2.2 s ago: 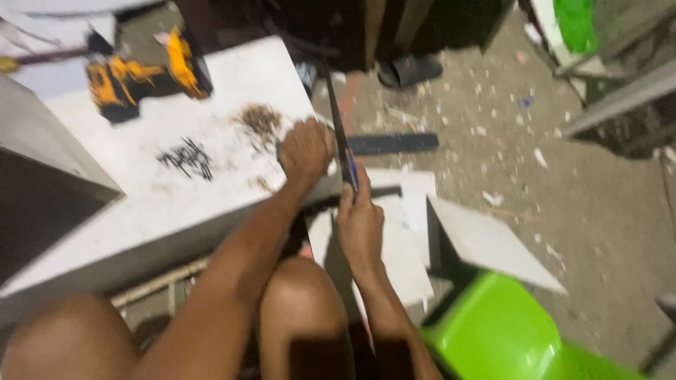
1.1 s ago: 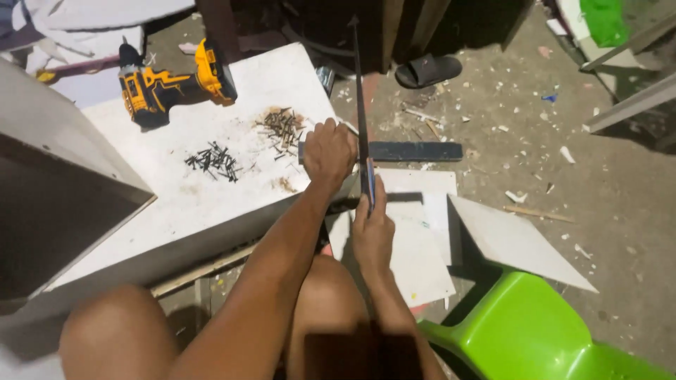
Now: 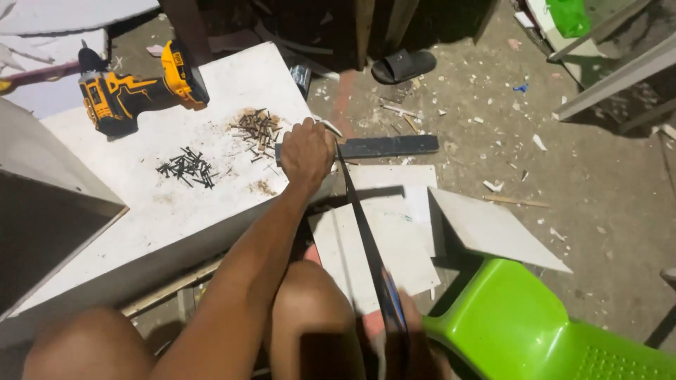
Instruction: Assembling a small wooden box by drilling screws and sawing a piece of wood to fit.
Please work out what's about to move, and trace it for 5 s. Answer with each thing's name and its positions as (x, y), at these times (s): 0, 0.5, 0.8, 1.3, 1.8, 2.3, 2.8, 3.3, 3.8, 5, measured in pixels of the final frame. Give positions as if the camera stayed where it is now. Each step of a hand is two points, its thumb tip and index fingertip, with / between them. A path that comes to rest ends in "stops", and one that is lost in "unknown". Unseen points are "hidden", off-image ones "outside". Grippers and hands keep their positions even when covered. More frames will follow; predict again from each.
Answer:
hand saw with blue and black handle: (372, 251) (351, 203) (340, 167) (363, 225) (337, 147) (374, 223) (354, 168) (350, 182) (367, 236) (342, 167)
black-faced wood strip: (380, 147) (375, 149) (378, 151) (377, 146) (381, 156) (398, 171) (401, 163) (392, 165) (382, 157) (381, 150)
left hand: (322, 131)/(317, 139) (320, 138)/(315, 146) (320, 134)/(314, 143) (320, 134)/(317, 142) (326, 140)/(321, 150) (339, 149)/(335, 150) (338, 146)/(334, 152) (335, 152)/(332, 156) (326, 134)/(322, 141) (326, 142)/(317, 148)
right hand: (378, 297)/(387, 260) (363, 266)/(374, 231) (350, 220)/(361, 192) (371, 281)/(384, 249) (342, 201)/(353, 172) (382, 264)/(388, 238) (372, 208)/(385, 184) (364, 237)/(378, 213) (392, 300)/(401, 262) (349, 244)/(358, 211)

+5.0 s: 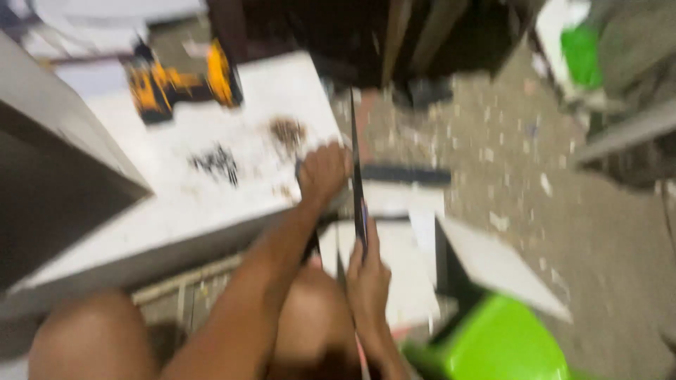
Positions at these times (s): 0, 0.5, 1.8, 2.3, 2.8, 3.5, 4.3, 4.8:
hand saw with blue and black handle: (358, 185) (368, 181) (355, 178) (398, 264) (358, 183) (374, 235) (364, 191) (386, 280)
black-faced wood strip: (395, 173) (403, 176) (398, 187) (407, 191) (413, 208) (403, 190) (400, 186) (408, 186)
left hand: (344, 162)/(335, 167) (347, 157)/(342, 165) (348, 171)/(339, 167) (354, 169)/(349, 170) (356, 174)/(350, 175) (354, 167)/(348, 167) (352, 166)/(344, 166) (356, 161)/(347, 160)
right hand: (359, 258)/(370, 227) (371, 223)/(377, 197) (365, 210)/(367, 186) (416, 320)/(419, 283) (364, 211)/(373, 189) (386, 279)/(395, 246) (373, 248)/(383, 219) (397, 353)/(406, 321)

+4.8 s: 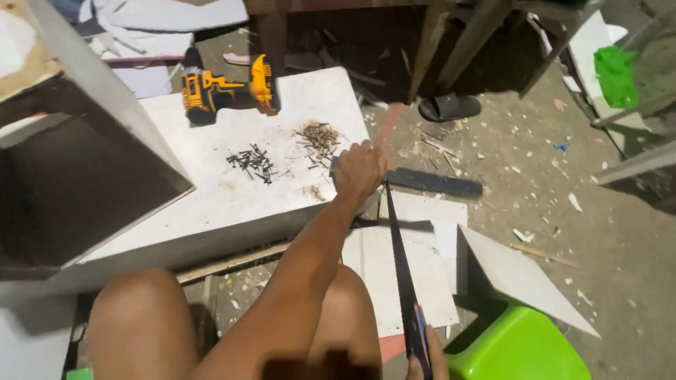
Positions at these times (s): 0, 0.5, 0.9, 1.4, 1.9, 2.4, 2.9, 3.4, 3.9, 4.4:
hand saw with blue and black handle: (404, 274) (395, 255) (384, 164) (389, 207) (398, 263) (393, 262) (384, 189) (387, 166) (391, 188) (389, 163)
black-faced wood strip: (428, 182) (422, 173) (420, 177) (421, 179) (417, 168) (420, 173) (417, 170) (424, 177) (423, 173) (424, 169)
right hand: (412, 346)/(422, 316) (401, 315)/(415, 285) (389, 204)/(396, 172) (394, 251)/(405, 225) (406, 329)/(421, 297) (399, 330)/(412, 298) (388, 256)/(399, 223) (389, 206)/(399, 175) (393, 237)/(406, 212) (391, 209)/(401, 184)

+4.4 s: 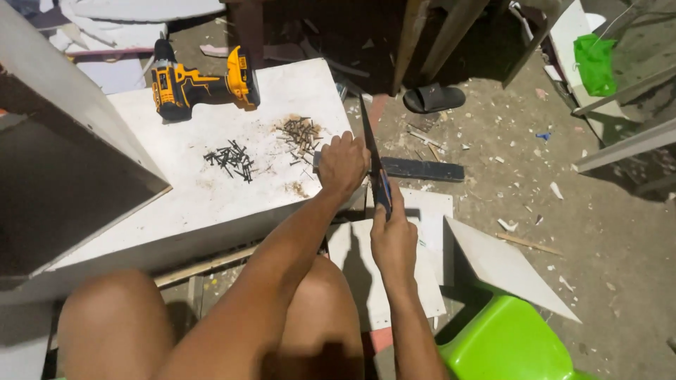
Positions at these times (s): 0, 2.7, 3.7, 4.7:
hand saw with blue and black handle: (376, 164) hidden hidden outside
black-faced wood strip: (412, 169) hidden (101, 253) (62, 271)
left hand: (360, 148)/(355, 153) (136, 333)/(140, 324) (2, 300)/(53, 291) outside/(18, 291)

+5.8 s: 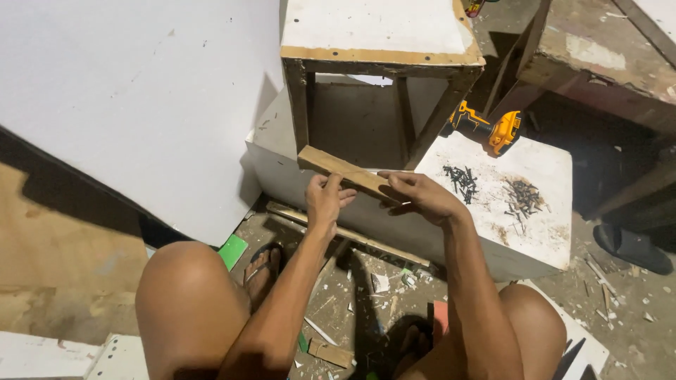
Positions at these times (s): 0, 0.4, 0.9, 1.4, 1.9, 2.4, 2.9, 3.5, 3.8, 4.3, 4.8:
black-faced wood strip: (353, 175) (361, 175) (379, 165) (373, 137) (359, 141) (343, 155) (357, 154) stops
left hand: (344, 173)/(337, 177) (332, 156)/(307, 174) (327, 167)/(321, 178) (339, 183)/(326, 178) (312, 172)/(293, 154) (311, 169)/(296, 156) (315, 166)/(295, 159) (316, 166)/(296, 160) (315, 162)/(292, 159) (310, 158)/(296, 158) (316, 154)/(290, 141)
right hand: (387, 180)/(381, 174) (407, 161)/(391, 178) (438, 137)/(417, 156) (367, 150)/(373, 130) (355, 157)/(346, 138) (347, 164)/(342, 154) (361, 166)/(359, 155) (386, 162)/(375, 156) (429, 162)/(433, 151) (401, 165)/(410, 153) (400, 166)/(415, 148)

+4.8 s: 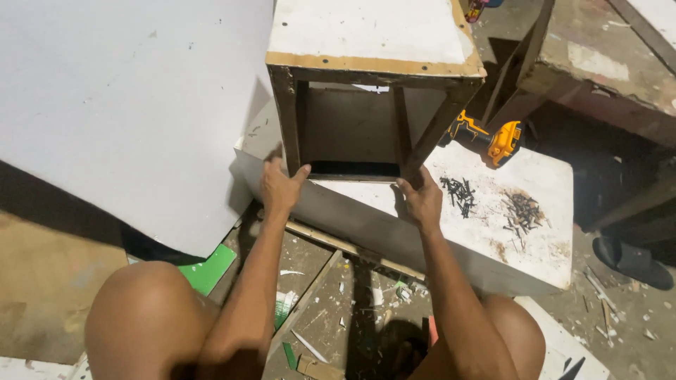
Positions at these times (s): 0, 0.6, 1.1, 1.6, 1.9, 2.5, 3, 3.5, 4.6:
black-faced wood strip: (354, 170) (354, 170) (354, 170) (354, 170) (354, 170) (354, 170) (354, 170) (342, 155) (371, 93)
left hand: (309, 167)/(282, 153) (306, 145)/(283, 126) (291, 101)/(273, 52) (299, 94)/(255, 25) (289, 90)/(266, 28) (294, 88)/(266, 34) (291, 85)/(260, 32) (294, 89)/(262, 33) (314, 81)/(303, 90)
right hand: (397, 180)/(413, 161) (399, 177)/(420, 150) (449, 106)/(480, 62) (448, 107)/(481, 56) (448, 105)/(479, 58) (447, 109)/(477, 64) (375, 190)/(373, 172) (363, 165)/(358, 152) (412, 141)/(434, 125)

